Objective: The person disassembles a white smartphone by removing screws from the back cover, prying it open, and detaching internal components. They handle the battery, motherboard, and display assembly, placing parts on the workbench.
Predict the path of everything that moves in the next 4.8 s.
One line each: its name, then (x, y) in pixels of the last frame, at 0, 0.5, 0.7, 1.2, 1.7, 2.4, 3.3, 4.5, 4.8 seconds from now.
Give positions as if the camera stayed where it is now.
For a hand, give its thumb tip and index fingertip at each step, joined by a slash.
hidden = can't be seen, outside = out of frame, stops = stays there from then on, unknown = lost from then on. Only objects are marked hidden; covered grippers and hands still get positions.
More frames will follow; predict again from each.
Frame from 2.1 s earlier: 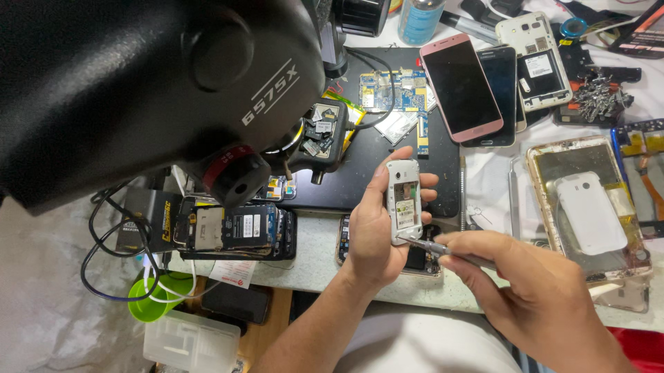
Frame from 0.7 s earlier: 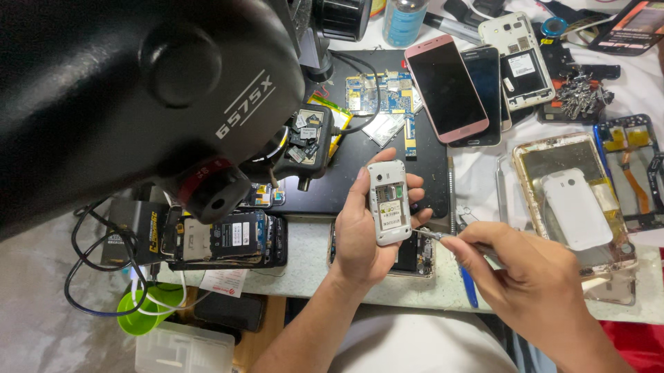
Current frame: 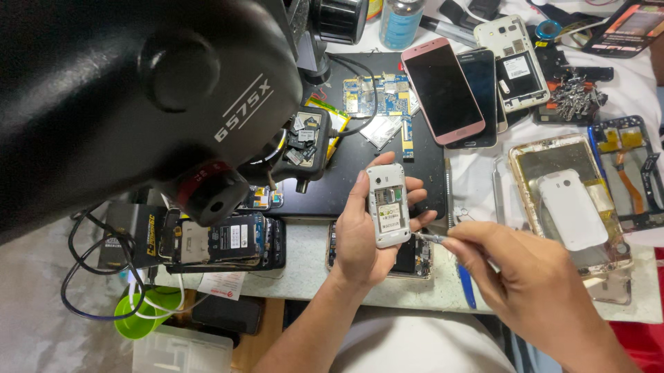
small white smartphone without back cover: (388, 205) (388, 205) (387, 207) (386, 207) (387, 206) (387, 214) (394, 221) (391, 208) (394, 210)
precision screwdriver with red cap: (469, 248) (467, 246) (470, 248) (467, 250) (475, 251) (494, 221) (472, 224) (563, 193) (476, 236)
left hand: (361, 175)/(393, 155) (359, 176)/(391, 156) (359, 177)/(391, 157) (358, 177)/(392, 157) (357, 177)/(391, 156) (411, 204)/(400, 172) (422, 212)/(417, 186) (364, 178)/(394, 155) (366, 180)/(399, 157)
right hand: (449, 254)/(452, 228) (454, 259)/(450, 231) (452, 261)/(453, 233) (457, 263)/(453, 233) (462, 256)/(466, 235) (486, 226)/(501, 215) (438, 228)/(427, 216) (543, 187)/(522, 197) (459, 235)/(447, 241)

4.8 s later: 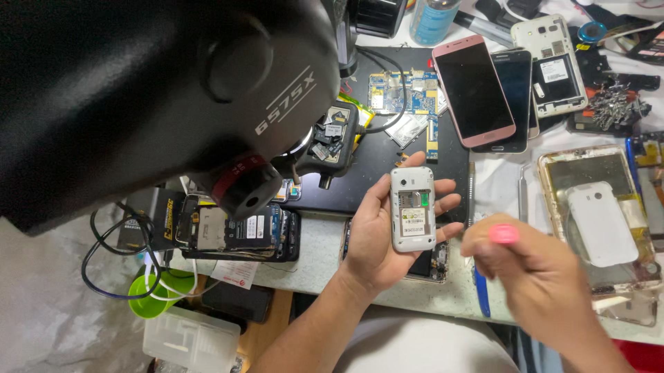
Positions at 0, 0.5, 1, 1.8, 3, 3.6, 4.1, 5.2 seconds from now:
small white smartphone without back cover: (413, 209) (427, 215) (437, 218) (438, 215) (446, 215) (437, 213) (438, 221) (412, 235)
precision screwdriver with red cap: (500, 242) (449, 243) (474, 246) (480, 230) (484, 232) (483, 248) (483, 237) (499, 221)
left hand: (387, 177)/(422, 156) (404, 192)/(429, 161) (438, 218)/(425, 170) (445, 226)/(431, 168) (453, 227)/(433, 168) (454, 225)/(422, 178) (460, 238)/(431, 188) (414, 222)/(415, 182)
right hand: (483, 240)/(469, 245) (428, 267)/(437, 222) (456, 256)/(453, 242) (455, 243)/(449, 241) (461, 244)/(455, 233) (468, 243)/(472, 233) (463, 246)/(465, 248) (474, 229)/(472, 215)

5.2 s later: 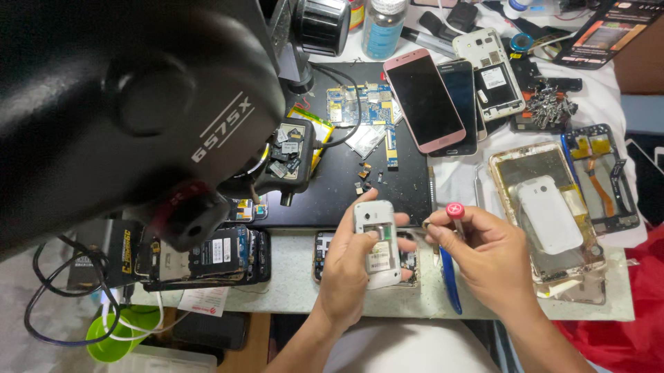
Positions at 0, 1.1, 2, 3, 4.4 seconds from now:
small white smartphone without back cover: (377, 243) (381, 241) (373, 240) (378, 247) (417, 223)
precision screwdriver with red cap: (458, 222) (449, 238) (403, 173) (427, 157) (456, 257)
left hand: (377, 230)/(376, 191) (405, 228)/(395, 206) (394, 228)/(386, 203) (351, 216)/(385, 196) (417, 251)/(393, 180)
right hand: (436, 231)/(433, 217) (428, 242)/(427, 230) (387, 179)/(381, 173) (398, 165)/(391, 164) (438, 275)/(434, 238)

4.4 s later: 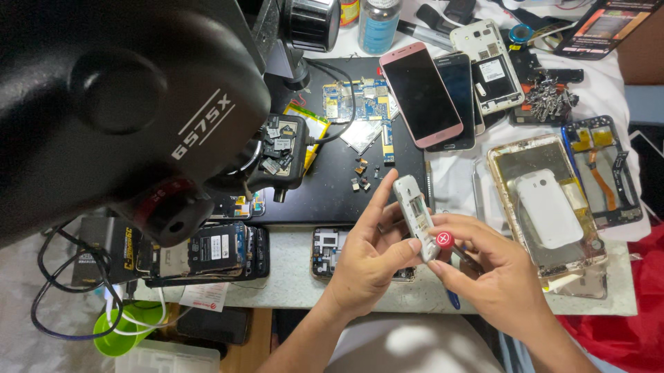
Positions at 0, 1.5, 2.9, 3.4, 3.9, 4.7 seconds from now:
small white smartphone without back cover: (417, 217) (440, 219) (434, 213) (419, 228) (404, 226) (395, 222)
precision screwdriver with red cap: (456, 251) (473, 218) (470, 213) (437, 230) (435, 236) (434, 266)
left hand: (416, 243)/(393, 173) (411, 253)/(425, 230) (413, 254)/(423, 234) (415, 278)/(393, 185) (409, 279)/(384, 180) (407, 262)/(371, 174)
right hand: (438, 268)/(435, 231) (454, 218)/(442, 218) (446, 213)/(447, 179) (426, 262)/(423, 195) (417, 279)/(412, 203) (426, 266)/(410, 238)

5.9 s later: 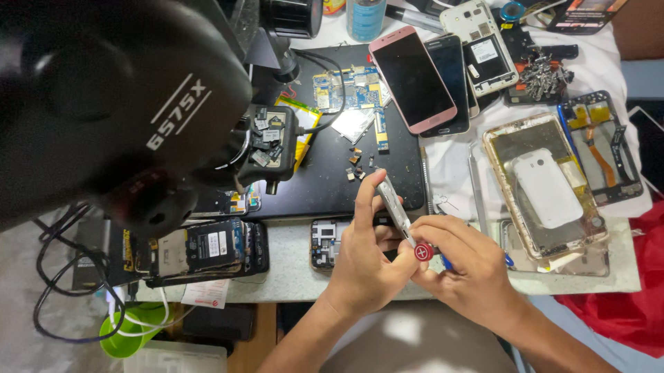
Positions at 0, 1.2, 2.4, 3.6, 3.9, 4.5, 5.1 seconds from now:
small white smartphone without back cover: (396, 212) (380, 206) (373, 202) (377, 203) stops
precision screwdriver with red cap: (430, 254) (457, 184) (443, 193) stops
metal pry tool: (477, 195) (477, 195) (480, 208) (450, 290) (424, 293) (440, 302) (478, 281)
left hand: (409, 245)/(377, 170) (388, 234)/(348, 165) (387, 229)/(342, 166) (394, 229)/(349, 166) stops
right hand: (413, 258)/(419, 228) (446, 186)/(461, 182) (477, 208)/(480, 193) (433, 277)/(439, 268) (414, 280)/(419, 285) (424, 281)/(428, 266) (445, 260)/(445, 249)

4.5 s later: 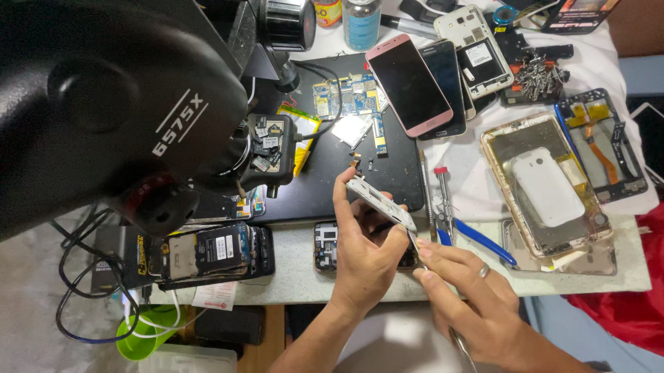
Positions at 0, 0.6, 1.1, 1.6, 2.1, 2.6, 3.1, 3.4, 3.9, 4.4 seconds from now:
metal pry tool: (442, 303) (480, 281) (431, 305) (469, 293) (464, 299) (429, 311) (412, 307) (442, 304) (426, 309) (484, 290)
right hand: (428, 283)/(431, 267) (448, 262)/(448, 250) (416, 278)/(420, 279) (441, 265)/(445, 256) (438, 272)/(441, 260) (416, 273)/(418, 266) (406, 271)/(411, 265) (429, 269)/(425, 254) (408, 256)/(418, 264) (435, 253)/(431, 252)

